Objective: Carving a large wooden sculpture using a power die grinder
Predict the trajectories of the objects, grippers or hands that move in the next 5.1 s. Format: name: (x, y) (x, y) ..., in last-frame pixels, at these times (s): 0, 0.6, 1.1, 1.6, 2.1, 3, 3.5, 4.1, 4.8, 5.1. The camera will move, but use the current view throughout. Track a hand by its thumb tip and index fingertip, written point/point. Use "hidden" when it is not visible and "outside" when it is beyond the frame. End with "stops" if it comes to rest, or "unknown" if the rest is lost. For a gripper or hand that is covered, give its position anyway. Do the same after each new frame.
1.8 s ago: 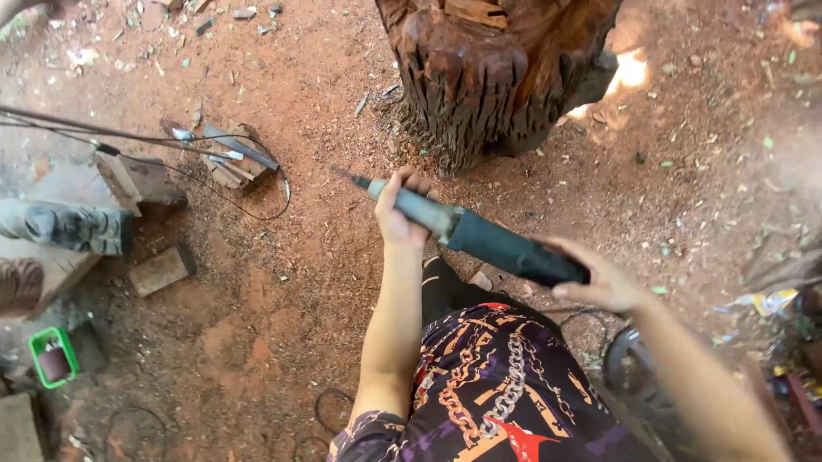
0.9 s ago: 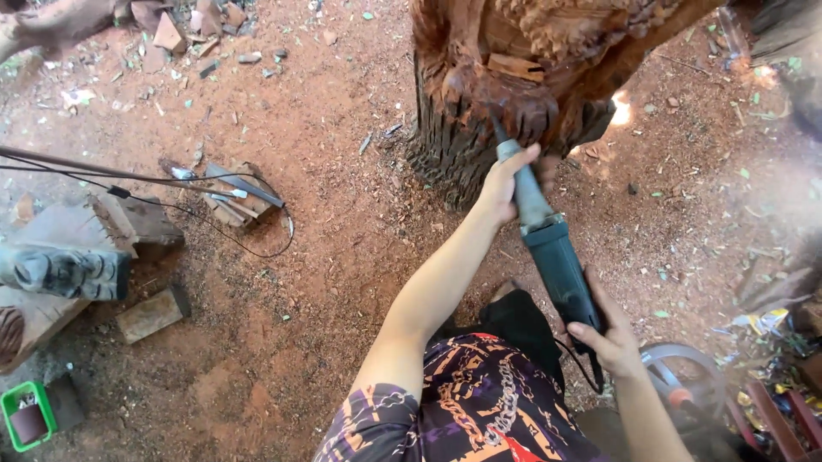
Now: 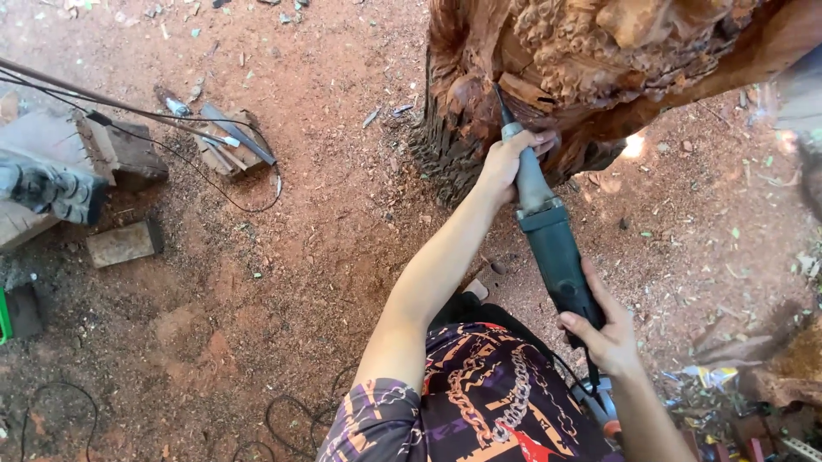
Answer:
dark green die grinder: (545, 225) (543, 223) (545, 228) (545, 233) (547, 235) (576, 232) (580, 232) (582, 227) (585, 237) (586, 238)
left hand: (551, 130)/(545, 142) (541, 137)/(544, 134) (540, 147)/(545, 141) (543, 150)/(551, 144) (546, 153)/(552, 149) (566, 142)/(558, 153) (575, 142)/(563, 153) (572, 139)/(562, 151) (578, 150)/(571, 158) (577, 152)/(571, 160)
right hand: (568, 314)/(587, 263) (563, 318)/(586, 264) (565, 321)/(586, 267) (560, 326)/(585, 273) (561, 328)/(587, 274) (607, 317)/(621, 261) (611, 314)/(624, 261) (612, 309)/(627, 255) (612, 318)/(626, 262) (615, 320)/(630, 263)

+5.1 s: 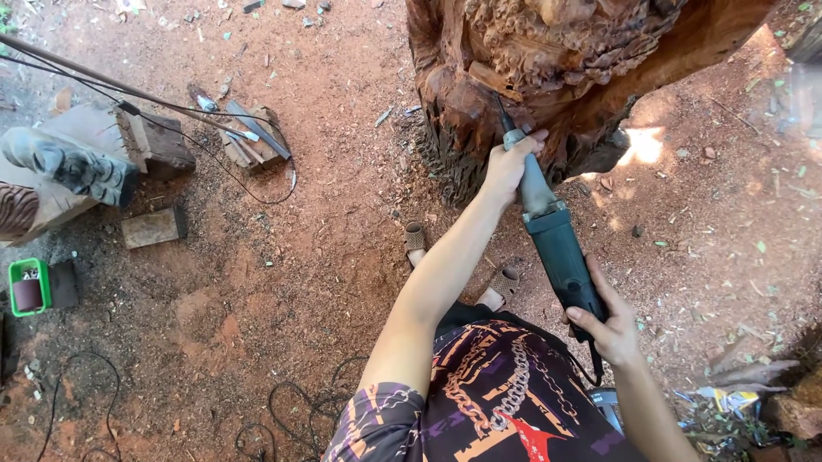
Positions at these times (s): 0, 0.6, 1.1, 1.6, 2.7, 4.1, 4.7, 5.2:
left hand: (545, 140)/(540, 150) (548, 145)/(542, 153) (553, 146)/(548, 157) (551, 148)/(545, 159) (558, 154)/(548, 165) (557, 143)/(546, 152) (562, 143)/(553, 151) (560, 138)/(552, 147)

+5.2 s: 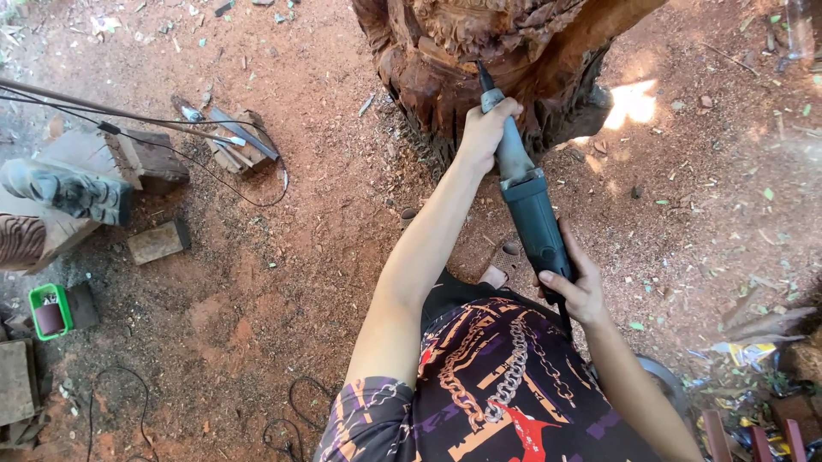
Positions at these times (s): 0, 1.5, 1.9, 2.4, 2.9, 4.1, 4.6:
dark green die grinder: (525, 195) (408, 261) (439, 257) (556, 229) (564, 213) (473, 249) (533, 237)
left hand: (519, 105)/(513, 115) (359, 220)/(357, 213) (399, 207)/(397, 202) (511, 163)/(497, 163) (502, 164)/(498, 172) (414, 209)/(409, 207) (479, 186)/(474, 185)
right hand: (541, 272)/(562, 217) (470, 377)/(450, 322) (457, 445)/(434, 401) (623, 299)/(632, 224) outside (788, 349)/(767, 340) (638, 239)/(625, 213)

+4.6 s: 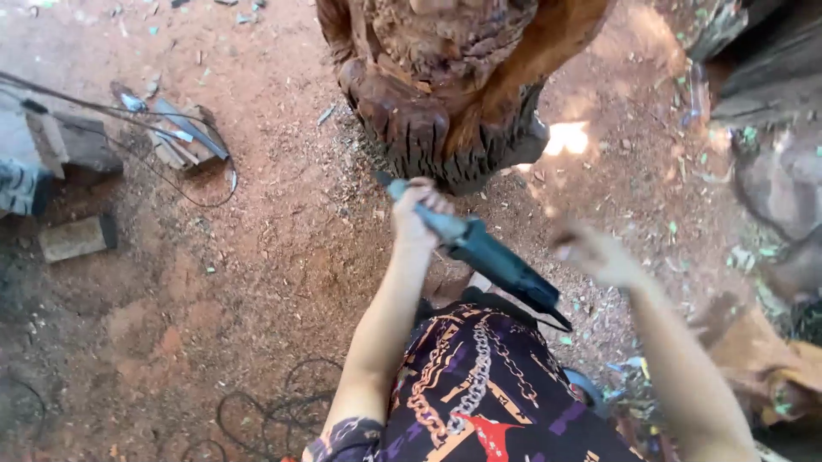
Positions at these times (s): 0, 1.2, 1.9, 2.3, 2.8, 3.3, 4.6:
dark green die grinder: (475, 243) (545, 162) stops
left hand: (430, 192)/(426, 190) (493, 94)/(495, 95) (492, 91)/(491, 96) (498, 94)/(494, 98) (499, 96)/(496, 101) (493, 91)/(495, 95) (495, 95)/(492, 101)
right hand: (564, 250)/(554, 226) (602, 225)/(597, 173) stops

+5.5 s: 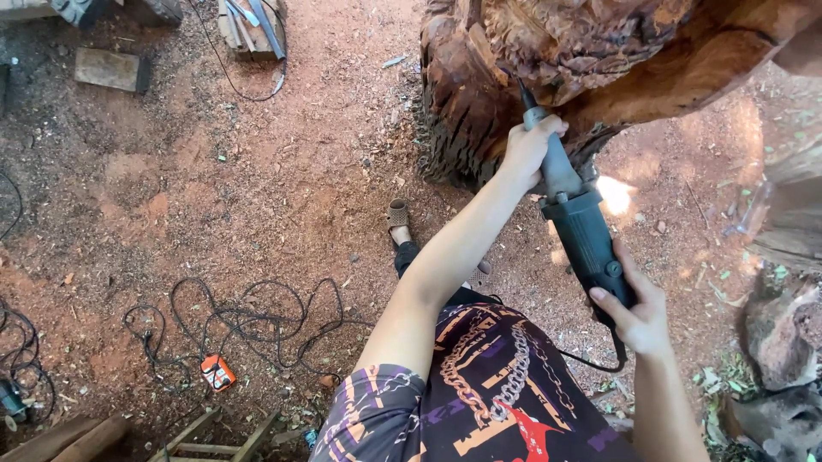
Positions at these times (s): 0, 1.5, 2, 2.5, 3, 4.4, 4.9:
dark green die grinder: (574, 212) (574, 213) (572, 214) (571, 214) (536, 249) (449, 283) (489, 300)
left hand: (565, 128)/(559, 136) (566, 127)/(559, 135) (566, 129)/(558, 138) (563, 128)/(555, 136) (535, 168)/(525, 167) (463, 221)/(468, 196) (505, 243)/(494, 243)
right hand: (596, 293)/(617, 248) (594, 290)/(616, 244) (590, 292)/(613, 245) (590, 291)/(613, 246) (555, 319)/(572, 275) unknown

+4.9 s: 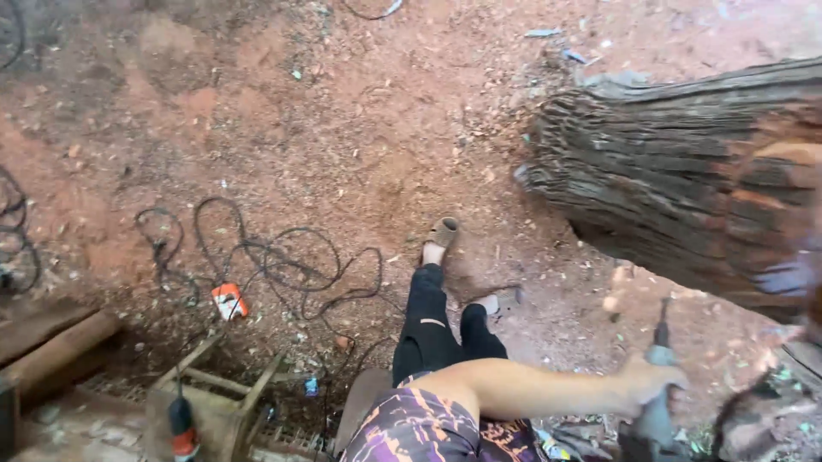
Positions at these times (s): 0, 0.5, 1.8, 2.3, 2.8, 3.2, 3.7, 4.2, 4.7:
dark green die grinder: (655, 445) (669, 455) (810, 432) outside outside stops
left hand: (692, 390)/(677, 384) (747, 393)/(733, 390) outside outside outside outside outside outside outside

